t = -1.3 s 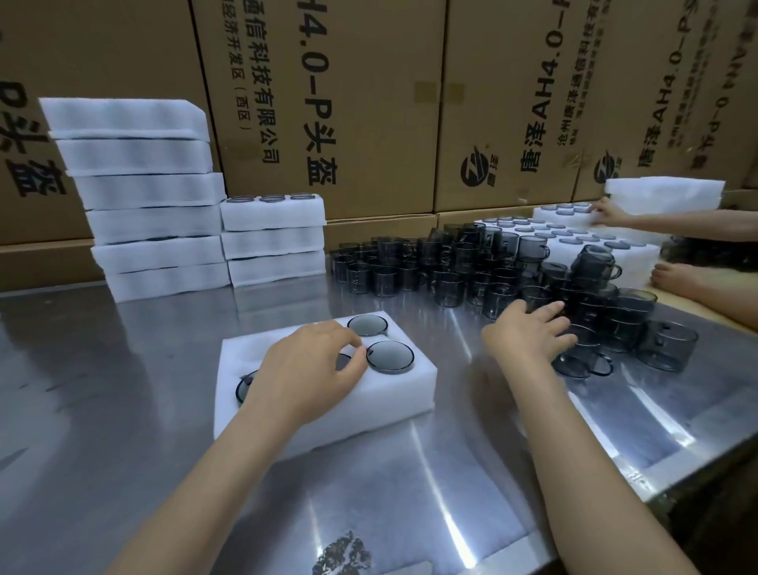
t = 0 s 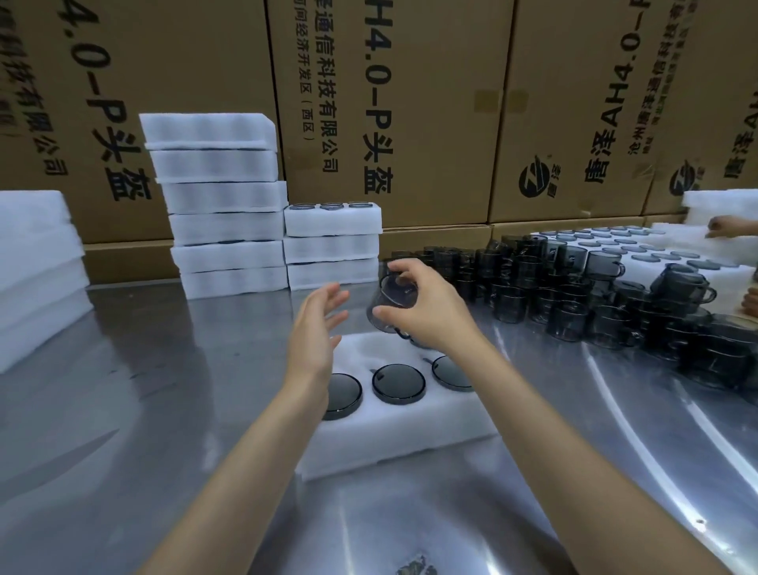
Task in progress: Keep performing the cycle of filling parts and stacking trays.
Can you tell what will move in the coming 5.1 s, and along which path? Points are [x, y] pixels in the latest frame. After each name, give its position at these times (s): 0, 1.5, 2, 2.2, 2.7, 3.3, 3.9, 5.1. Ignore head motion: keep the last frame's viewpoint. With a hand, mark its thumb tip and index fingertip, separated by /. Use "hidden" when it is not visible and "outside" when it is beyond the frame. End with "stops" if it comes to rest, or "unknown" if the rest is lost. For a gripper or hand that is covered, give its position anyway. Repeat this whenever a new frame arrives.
smoky glass cup: [394, 303] [379, 342] stops
smoky glass cup: hidden hidden hidden hidden [510, 302] [505, 306] [500, 320] [326, 338]
left hand: [325, 288]/[343, 281] [375, 352]/[366, 345] [382, 351]/[376, 367] [385, 348]/[399, 338] [398, 372]/[378, 400] [397, 373]/[378, 401] [338, 313]/[363, 328] [302, 347]/[311, 317]
right hand: [373, 303]/[386, 264] [388, 337]/[375, 316] [373, 339]/[375, 329] [400, 310]/[396, 338] [490, 325]/[489, 313] [493, 306]/[504, 305] [485, 309]/[489, 309] [334, 337]/[326, 349]

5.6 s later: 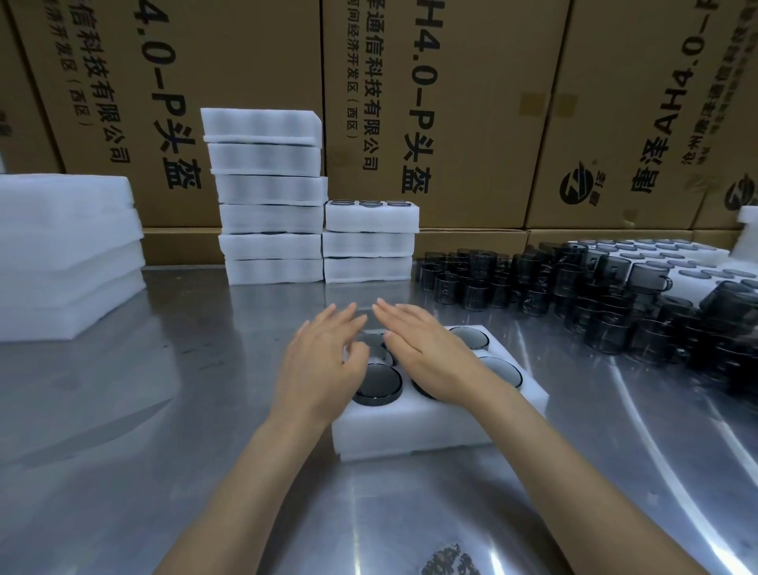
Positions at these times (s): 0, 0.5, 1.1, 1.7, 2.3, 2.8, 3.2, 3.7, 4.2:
white foam tray: [435, 394] [435, 394] [433, 390] [390, 319] [397, 216] [377, 172] [372, 186] stops
left hand: [352, 336]/[363, 304] [355, 351]/[369, 336] [344, 323]/[357, 360] [323, 304]/[333, 293] [362, 343]/[357, 310] [355, 334]/[362, 338] [356, 321]/[353, 324] [370, 356]/[366, 341] [345, 353]/[347, 346]
right hand: [386, 329]/[370, 302] [375, 344]/[365, 329] [484, 325]/[507, 342] [493, 282]/[473, 307] [421, 214]/[417, 221] [387, 157]/[394, 174] [390, 167]/[389, 199] [372, 248]/[364, 265] [344, 343]/[338, 329]

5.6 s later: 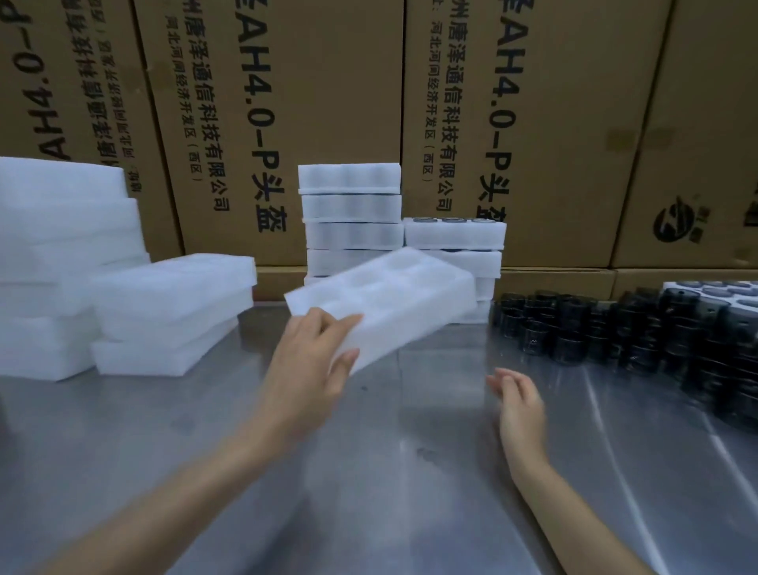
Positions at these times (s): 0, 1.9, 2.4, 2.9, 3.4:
white foam tray: [381, 302] [503, 457] [494, 445] stops
smoky glass cup: hidden [577, 319] [486, 326] [432, 380] [433, 381]
left hand: [353, 347]/[356, 314] [419, 379]/[413, 358] [405, 386]/[403, 364] [407, 387]/[410, 368] [407, 383]/[411, 353]
right hand: [503, 377]/[489, 371] [567, 318]/[574, 309] [474, 309]/[488, 291] [405, 386]/[419, 358] [413, 390]/[420, 341]

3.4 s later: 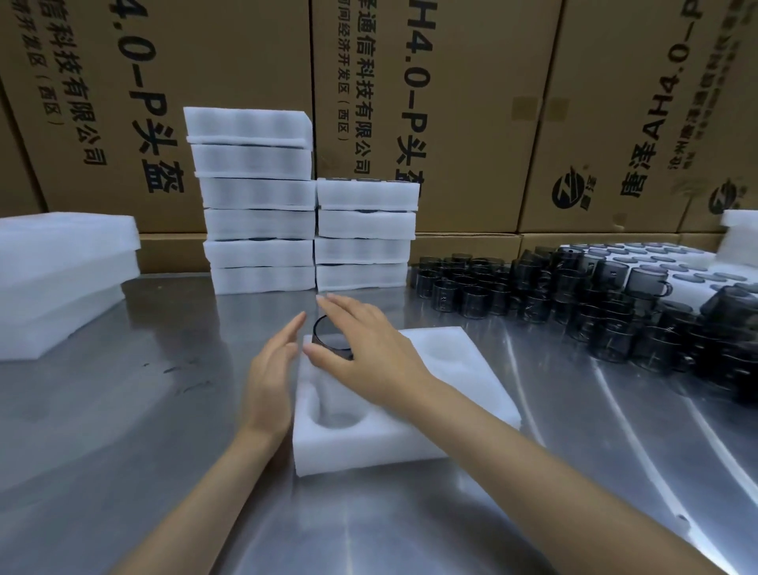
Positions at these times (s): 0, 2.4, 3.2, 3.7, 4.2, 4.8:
smoky glass cup: [334, 337] [334, 357] stops
bunch of smoky glass cups: [464, 296] hidden hidden [473, 348] [478, 360] [478, 360]

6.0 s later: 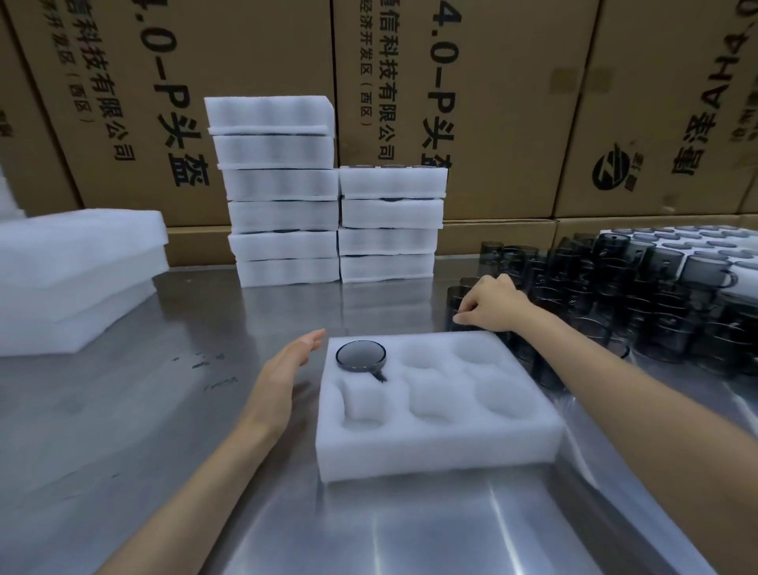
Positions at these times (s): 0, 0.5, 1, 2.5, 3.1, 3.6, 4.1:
smoky glass cup: [471, 315] [432, 321] [420, 340] [416, 351] [423, 355] stops
smoky glass cup: hidden hidden [566, 366] [566, 366] [566, 371] [525, 322] [487, 338]
left hand: [304, 335]/[328, 326] [299, 336]/[323, 323] [308, 331]/[326, 323] [424, 397]/[431, 352] [419, 395]/[435, 356] stops
right hand: [450, 314]/[457, 321] [412, 291]/[440, 315] [396, 330]/[420, 326] [423, 364]/[406, 343] [563, 371]/[572, 373] [509, 289]/[528, 311] [464, 352]/[464, 301]

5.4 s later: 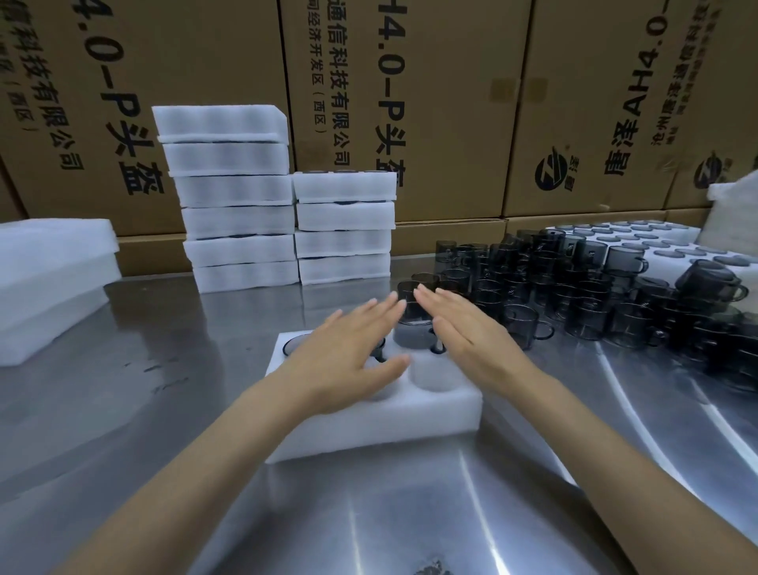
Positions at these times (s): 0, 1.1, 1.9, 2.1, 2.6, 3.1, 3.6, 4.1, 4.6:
smoky glass cup: [416, 320] [415, 337] stops
smoky glass cup: [522, 325] [518, 322] [488, 295] [379, 301] [299, 380] [300, 381] [299, 389] [303, 395] [308, 387]
left hand: [408, 353]/[410, 297] [406, 349]/[416, 322] [237, 365]/[257, 351] [259, 385]/[279, 356] [266, 381]/[281, 345] [268, 388]/[286, 339] [280, 409]/[303, 361] [288, 419]/[306, 394] [328, 436]/[323, 400]
right hand: [436, 315]/[415, 287] [502, 325]/[517, 299] [470, 301]/[478, 305] [380, 329]/[381, 325] [300, 399]/[297, 334] [294, 395]/[299, 333] [309, 388]/[296, 340] [300, 408]/[296, 362] [449, 306]/[430, 284]

